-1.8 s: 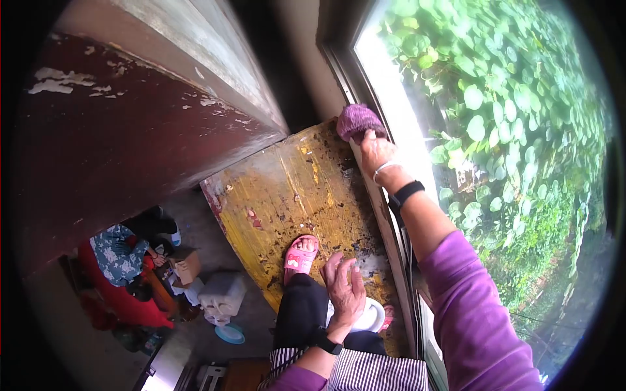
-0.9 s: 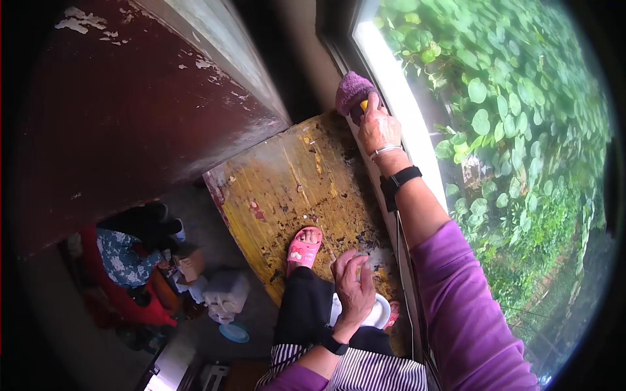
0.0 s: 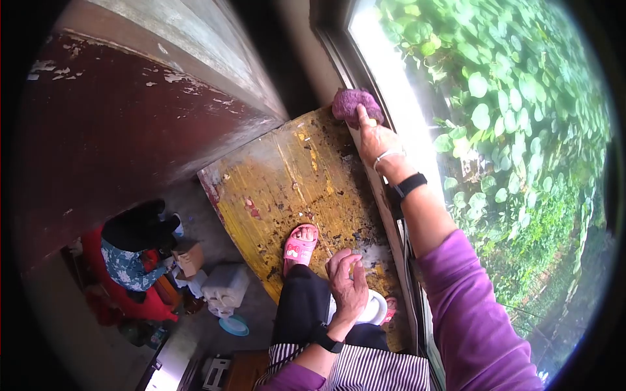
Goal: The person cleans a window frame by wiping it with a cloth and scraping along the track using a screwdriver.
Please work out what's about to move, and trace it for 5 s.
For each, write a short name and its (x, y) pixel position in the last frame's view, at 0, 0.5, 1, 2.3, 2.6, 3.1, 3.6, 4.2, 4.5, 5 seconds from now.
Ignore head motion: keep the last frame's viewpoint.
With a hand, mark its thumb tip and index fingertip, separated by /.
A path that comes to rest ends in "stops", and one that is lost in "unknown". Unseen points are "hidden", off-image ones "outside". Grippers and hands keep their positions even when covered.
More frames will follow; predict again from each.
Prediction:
purple cloth: (355, 106) (409, 234) (363, 124) (403, 244) (396, 197) (406, 247) (388, 268) (401, 241) (394, 280) (399, 252)
screwdriver with green and yellow handle: (373, 121) hidden hidden hidden hidden (405, 269) (399, 280) (392, 293) (387, 299) hidden
left hand: (359, 265)/(358, 259) (361, 269)/(360, 264) (355, 271)/(355, 267) (360, 267)/(359, 263) (361, 272)/(361, 268) stops
right hand: (369, 138)/(365, 107) (403, 270)/(413, 235) (373, 165)/(375, 130) (401, 282)/(416, 252) (383, 228)/(400, 194) (395, 280)/(410, 253) (378, 312)/(398, 289) (392, 279)/(417, 260) (382, 303)/(406, 287) (401, 278)/(415, 262)

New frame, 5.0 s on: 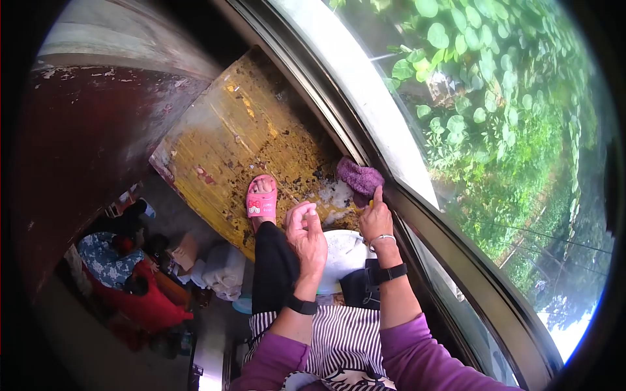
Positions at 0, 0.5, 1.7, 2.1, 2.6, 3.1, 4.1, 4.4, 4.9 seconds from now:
purple cloth: (359, 179) (356, 156) (357, 178) (370, 175) (352, 140) (345, 136) (275, 46) (279, 65) (247, 104)
screwdriver with green and yellow handle: hidden hidden (353, 210) (372, 212) (360, 162) (366, 165) (279, 76) (305, 125) (299, 201)
left hand: (312, 209)/(312, 206) (309, 208)/(310, 204) (306, 201)/(305, 199) (310, 208)/(310, 206) (304, 210)/(305, 207) (297, 208)/(299, 205) (291, 208)/(293, 206) (284, 202)/(281, 193) (297, 203)/(302, 194)
right hand: (369, 208)/(382, 187) (353, 183)/(367, 154) (349, 216)/(370, 191) (365, 208)/(366, 213) (352, 162)/(360, 164) (358, 162)/(372, 154) (288, 60)/(278, 79) (300, 121)/(303, 137) (302, 216)/(305, 202)

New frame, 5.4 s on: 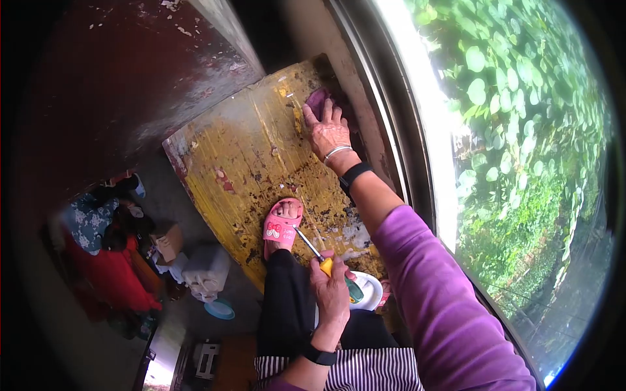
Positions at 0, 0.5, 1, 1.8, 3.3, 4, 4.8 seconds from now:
purple cloth: (319, 103) (336, 84) (385, 143) (431, 213) outside outside outside
screwdriver with green and yellow handle: (327, 265) (332, 252) (325, 252) (307, 265) (329, 232) (336, 227) (320, 231)
left hand: (339, 257)/(335, 255) (346, 246)/(344, 242) (337, 244)/(335, 242) (318, 257)/(314, 253) (343, 225)/(338, 222) (351, 219)/(347, 216) (334, 223)/(329, 222)
right hand: (319, 127)/(310, 106) (338, 113)/(334, 104) (348, 10)/(353, 2) (411, 227)/(415, 224) outside outside (337, 29)/(341, 17)

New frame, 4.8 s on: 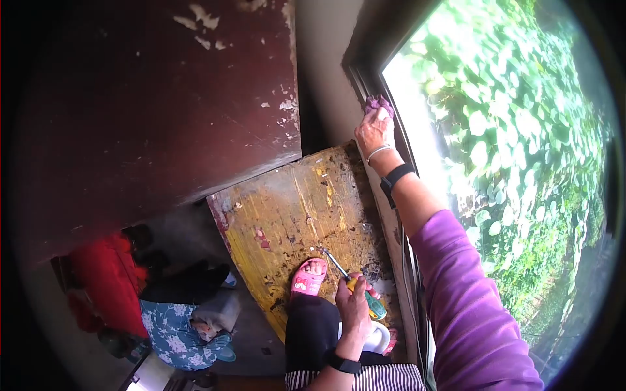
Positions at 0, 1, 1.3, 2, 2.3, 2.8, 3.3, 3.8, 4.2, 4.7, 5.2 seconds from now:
purple cloth: (379, 108) (414, 296) (408, 301) (396, 318) (412, 295) (396, 300) (391, 298) (411, 285) (408, 283) (409, 285) (408, 266)
screwdriver with green and yellow handle: (353, 283) (358, 306) (356, 310) (357, 313) (364, 313) (363, 314) (365, 314) (367, 315) (367, 314) stops
left hand: (363, 278)/(360, 277) (370, 301)/(367, 302) (367, 306)/(364, 305) (367, 309)/(364, 308) (374, 308)/(370, 308) (374, 309)/(370, 308) (379, 306)/(372, 308) (378, 309)/(374, 309) (378, 307)/(373, 308) stops
right hand: (370, 133)/(373, 121) (408, 315)/(414, 305) (406, 319)/(406, 309) (404, 327)/(410, 315) (418, 305)/(426, 295) (406, 298)/(409, 289) (415, 318)/(410, 316) (419, 288)/(423, 281) (407, 295)/(416, 281) (405, 300)/(420, 287) (412, 275)/(422, 263)

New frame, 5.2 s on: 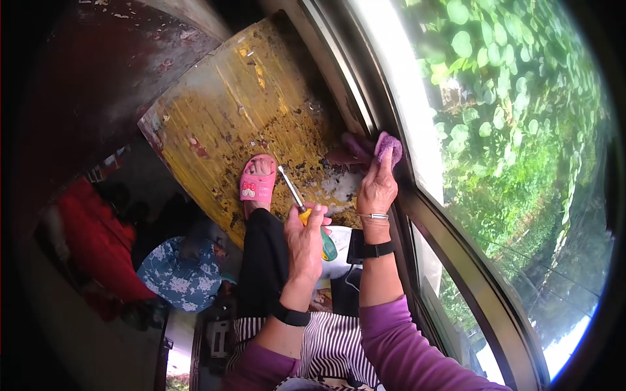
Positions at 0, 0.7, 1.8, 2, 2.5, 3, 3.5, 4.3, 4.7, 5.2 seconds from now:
purple cloth: (370, 150) (371, 162) (389, 160) (382, 129) (379, 128) (367, 121) (381, 172) (364, 119) (375, 140) (380, 171)
screwdriver with green and yellow handle: (305, 215) (303, 211) (295, 207) (296, 205) (294, 210) (281, 214) (272, 227) stops
left hand: (320, 205)/(316, 207) (317, 203)/(315, 205) (310, 199)/(306, 200) (311, 197)/(307, 197) (306, 200)/(304, 200) (293, 204)/(290, 202) (280, 217)/(279, 216) (283, 213)/(282, 214) stops
right hand: (377, 162)/(389, 144) (380, 181)/(392, 186) (396, 164)/(395, 162) (363, 134)/(390, 125) (369, 144)/(387, 128) (382, 132)/(374, 114) (386, 190)/(396, 183) (394, 141)/(393, 126) (399, 174)/(401, 161) (393, 200)/(395, 194)

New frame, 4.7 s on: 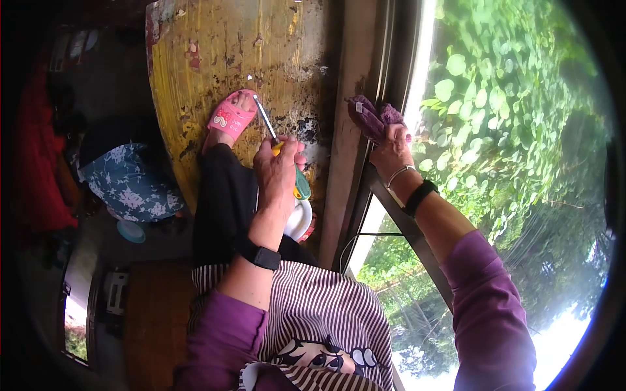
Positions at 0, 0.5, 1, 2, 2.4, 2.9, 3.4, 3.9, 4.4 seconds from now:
purple cloth: (377, 119) (365, 146) (330, 147) (386, 166) (413, 106) (379, 148) (404, 37) (375, 133) (305, 230)
screwdriver with green and yellow handle: (279, 148) (281, 147) (288, 148) (273, 143) (278, 153) (275, 138) (280, 149) (287, 149) (317, 166)
left hand: (295, 137)/(291, 140) (296, 138)/(294, 141) (307, 141)/(300, 144) (288, 134)/(286, 137) (294, 144)/(290, 145) (290, 126)/(287, 130) (297, 139)/(291, 142) (303, 140)/(298, 141) (342, 162)/(327, 167)
right hand: (386, 153)/(389, 144) (369, 174)/(370, 170) (335, 184)/(342, 179) (386, 203)/(388, 194) (417, 133)/(409, 117) (379, 163)/(377, 164) (397, 73)/(405, 67) (352, 165)/(368, 157) (321, 234)/(323, 231)

